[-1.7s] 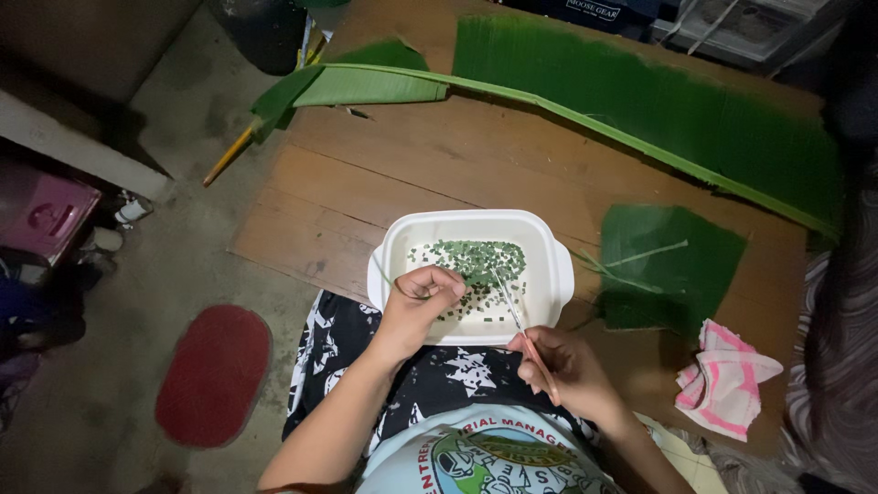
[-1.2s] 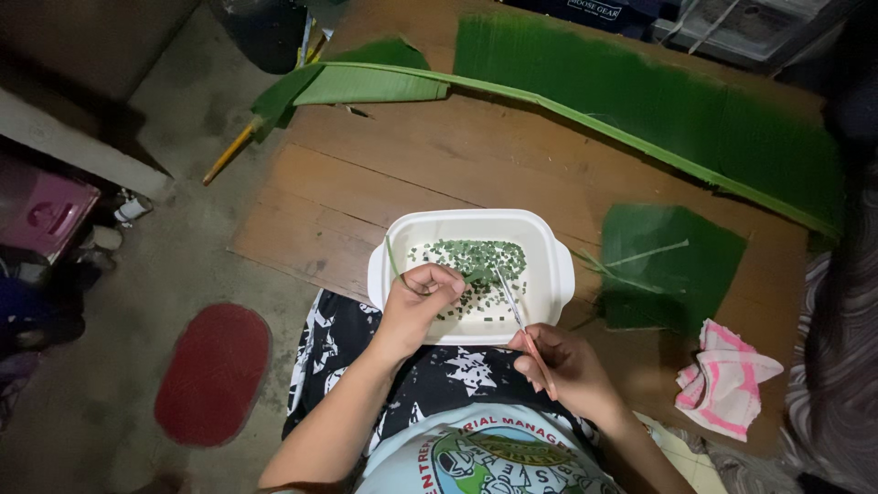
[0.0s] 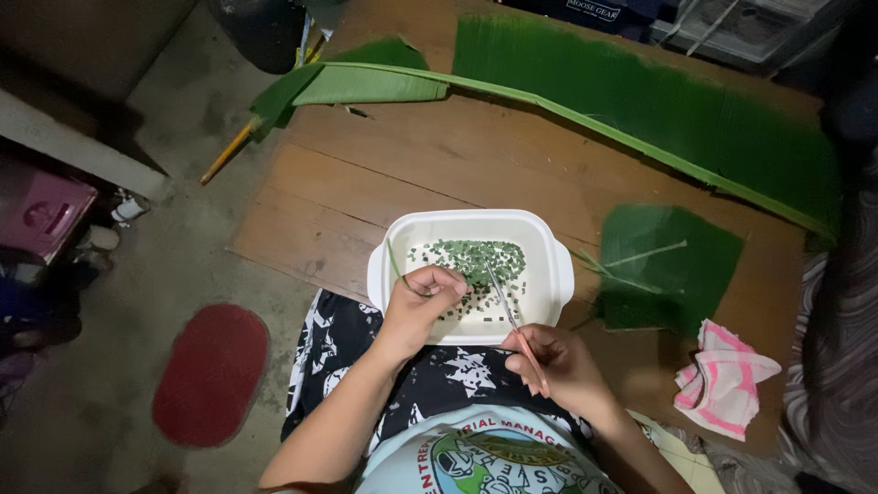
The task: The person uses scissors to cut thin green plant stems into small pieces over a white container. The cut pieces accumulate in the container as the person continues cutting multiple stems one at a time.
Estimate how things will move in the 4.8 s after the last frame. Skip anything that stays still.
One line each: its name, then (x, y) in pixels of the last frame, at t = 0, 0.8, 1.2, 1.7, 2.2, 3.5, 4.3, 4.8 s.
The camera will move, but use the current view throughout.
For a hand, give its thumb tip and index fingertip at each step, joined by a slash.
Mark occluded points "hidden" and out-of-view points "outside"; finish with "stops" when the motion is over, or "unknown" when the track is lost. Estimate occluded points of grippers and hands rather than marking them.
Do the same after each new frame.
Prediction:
pink-handled scissors: (517, 332) (512, 339) (515, 331) (512, 289) (524, 294) (529, 284) (512, 331) (517, 332)
thin green leaf strip: (423, 292) (420, 292) (418, 292) (434, 316) (452, 326) (456, 318) (433, 289) (434, 289)
left hand: (460, 289)/(459, 294) (462, 290)/(459, 294) (457, 291)/(456, 295) (471, 333)/(466, 334) (460, 332)/(457, 333) (461, 324)/(460, 324) (447, 290)/(445, 294) (450, 291)/(447, 295)
right hand: (507, 361)/(505, 352) (502, 368)/(502, 357) (501, 358)/(504, 354) (491, 325)/(495, 306) (504, 319)/(509, 301) (504, 316)/(509, 296) (503, 359)/(499, 349) (505, 359)/(501, 349)

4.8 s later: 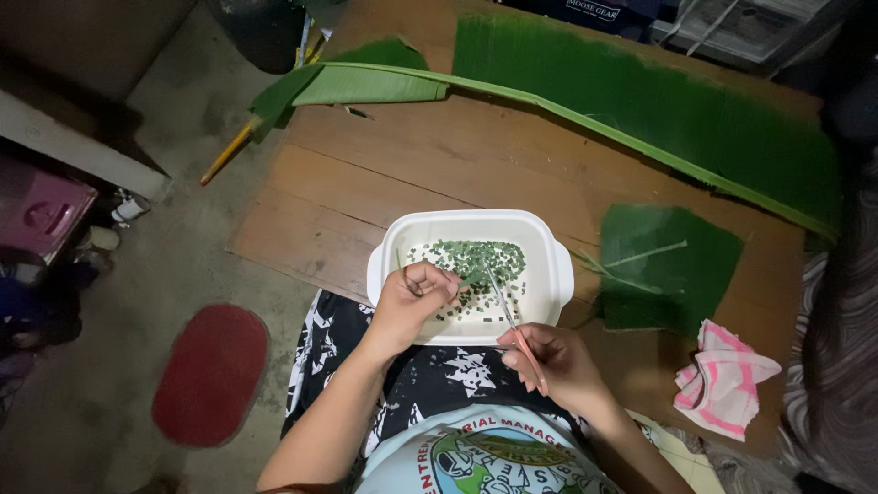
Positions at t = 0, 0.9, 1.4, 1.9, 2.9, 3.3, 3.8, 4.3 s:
pink-handled scissors: (516, 331) (509, 336) (508, 334) (517, 336) (510, 336) (508, 337) (504, 339) (508, 312)
left hand: (449, 291)/(447, 294) (451, 291)/(448, 294) (453, 290)/(451, 294) (450, 288)/(447, 291) (454, 291)/(451, 294) (456, 289)/(452, 294) (456, 292)/(455, 294) (465, 310)/(462, 312)
right hand: (504, 358)/(500, 348) (497, 362)/(497, 356) (494, 362)/(496, 355) (508, 363)/(505, 355) (498, 363)/(500, 357) (497, 368)/(501, 360) (493, 369)/(499, 364) (493, 336)/(490, 335)

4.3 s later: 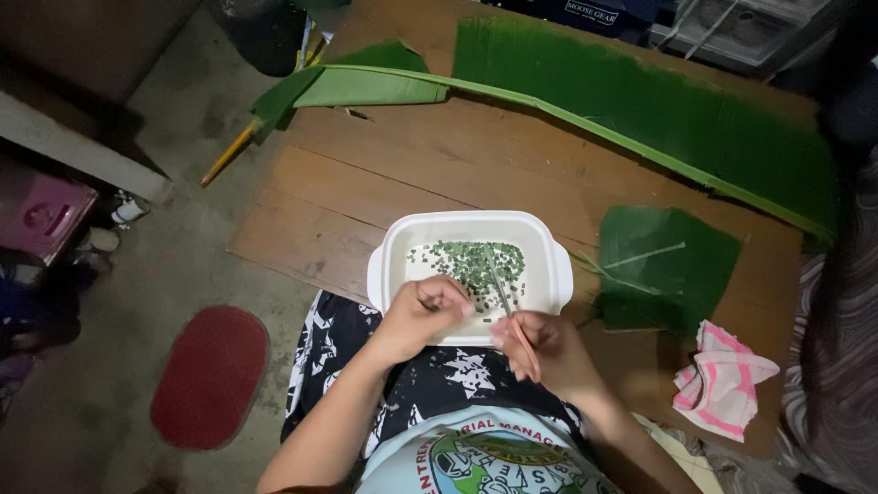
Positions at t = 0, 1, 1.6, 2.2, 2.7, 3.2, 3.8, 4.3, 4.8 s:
pink-handled scissors: (510, 314) (522, 320) (515, 331) (512, 334) (511, 337) (510, 338) (516, 338) (501, 316) (521, 305)
thin green leaf strip: (440, 306) (437, 292) (441, 294) (439, 295) (436, 297) (435, 297) (432, 298) (454, 334) (469, 324)
left hand: (467, 312)/(465, 314) (441, 299)/(441, 299) (450, 296)/(448, 302) (451, 298)/(450, 302) (453, 297)/(452, 301) (455, 299)/(452, 302) (453, 301)/(452, 305) (469, 343)/(469, 343) (453, 333)/(450, 334)
right hand: (495, 338)/(492, 337) (512, 349)/(508, 335) (500, 355)/(504, 357) (501, 362)/(506, 359) (500, 365)/(504, 364) (500, 366)/(506, 367) (505, 365)/(512, 369) (487, 337)/(490, 344) (506, 323)/(511, 335)

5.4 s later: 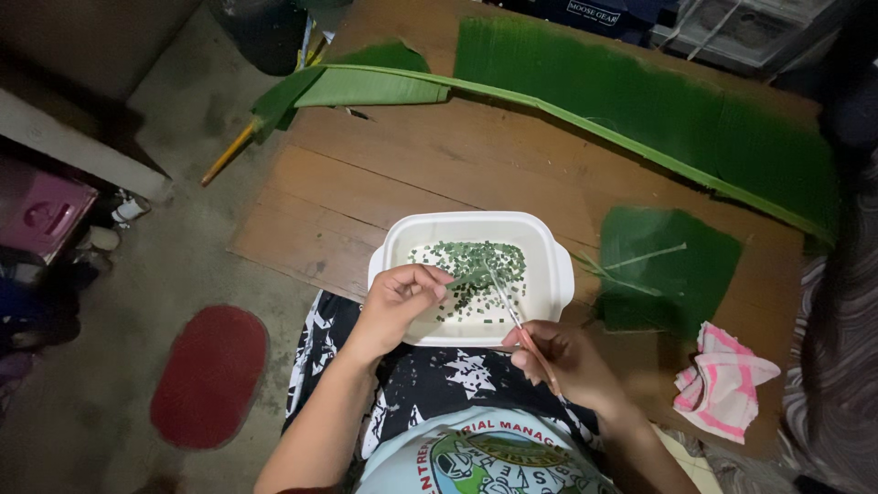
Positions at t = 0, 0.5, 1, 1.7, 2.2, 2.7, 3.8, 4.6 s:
pink-handled scissors: (521, 329) (515, 327) (519, 329) (513, 333) (511, 334) (508, 336) (519, 310) (528, 298)
thin green leaf strip: (454, 284) (453, 286) (453, 287) (452, 288) (452, 290) (452, 290) (475, 332) (479, 325)
left hand: (438, 292)/(439, 296) (443, 294)/(441, 301) (444, 294)/(442, 302) (446, 293)/(444, 300) (447, 295)/(446, 301) (448, 295)/(447, 300) (474, 338)/(471, 340) (461, 333)/(461, 333)
right hand: (513, 356)/(507, 348) (506, 352)/(501, 346) (505, 355)/(504, 350) (502, 359)/(502, 357) (499, 361)/(503, 362) (497, 363)/(501, 364) (495, 334)/(496, 323) (502, 325)/(508, 315)

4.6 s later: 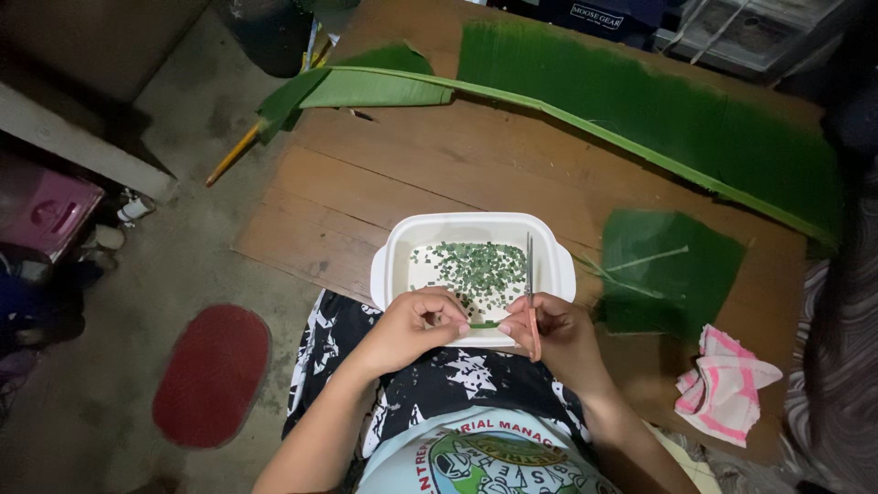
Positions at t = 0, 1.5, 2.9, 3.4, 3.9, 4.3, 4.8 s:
pink-handled scissors: (531, 299) (523, 332) (520, 337) (515, 332) (514, 335) stops
thin green leaf strip: (481, 325) (467, 285) stops
left hand: (463, 333)/(463, 333) (446, 294)/(448, 293) (449, 293)/(451, 293) (453, 295)/(455, 296) stops
right hand: (505, 326)/(510, 315) (509, 359)/(508, 355) (507, 365)/(511, 361) (503, 357)/(511, 363) (501, 360)/(509, 364) stops

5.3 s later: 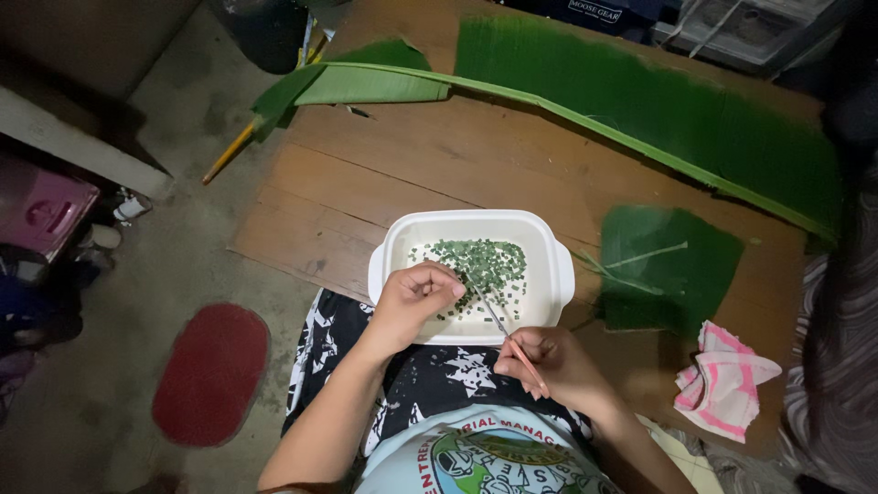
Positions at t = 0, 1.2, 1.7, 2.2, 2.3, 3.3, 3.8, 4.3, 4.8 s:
pink-handled scissors: (509, 338) (516, 341) (645, 281) (618, 260) (619, 260) (637, 261) (536, 276) (523, 294) (528, 310)
thin green leaf strip: (617, 279) (617, 279) (617, 279) (616, 278) (615, 278) (588, 271) (500, 280) (482, 276) (446, 279)
left hand: (457, 293)/(459, 292) (460, 294)/(460, 297) (457, 296)/(451, 297) (462, 295)/(452, 294) (463, 296)/(453, 293) (483, 298)/(488, 281) (493, 284)/(495, 291) (479, 270)/(484, 278) (445, 279)/(445, 279)
right hand: (497, 365)/(507, 369) (506, 369)/(510, 365) (635, 285)/(637, 279) (620, 274)/(627, 272) (620, 274)/(626, 271) (588, 276)/(599, 268) (502, 303)/(510, 285) (498, 324)/(509, 306) (514, 312)/(523, 295)

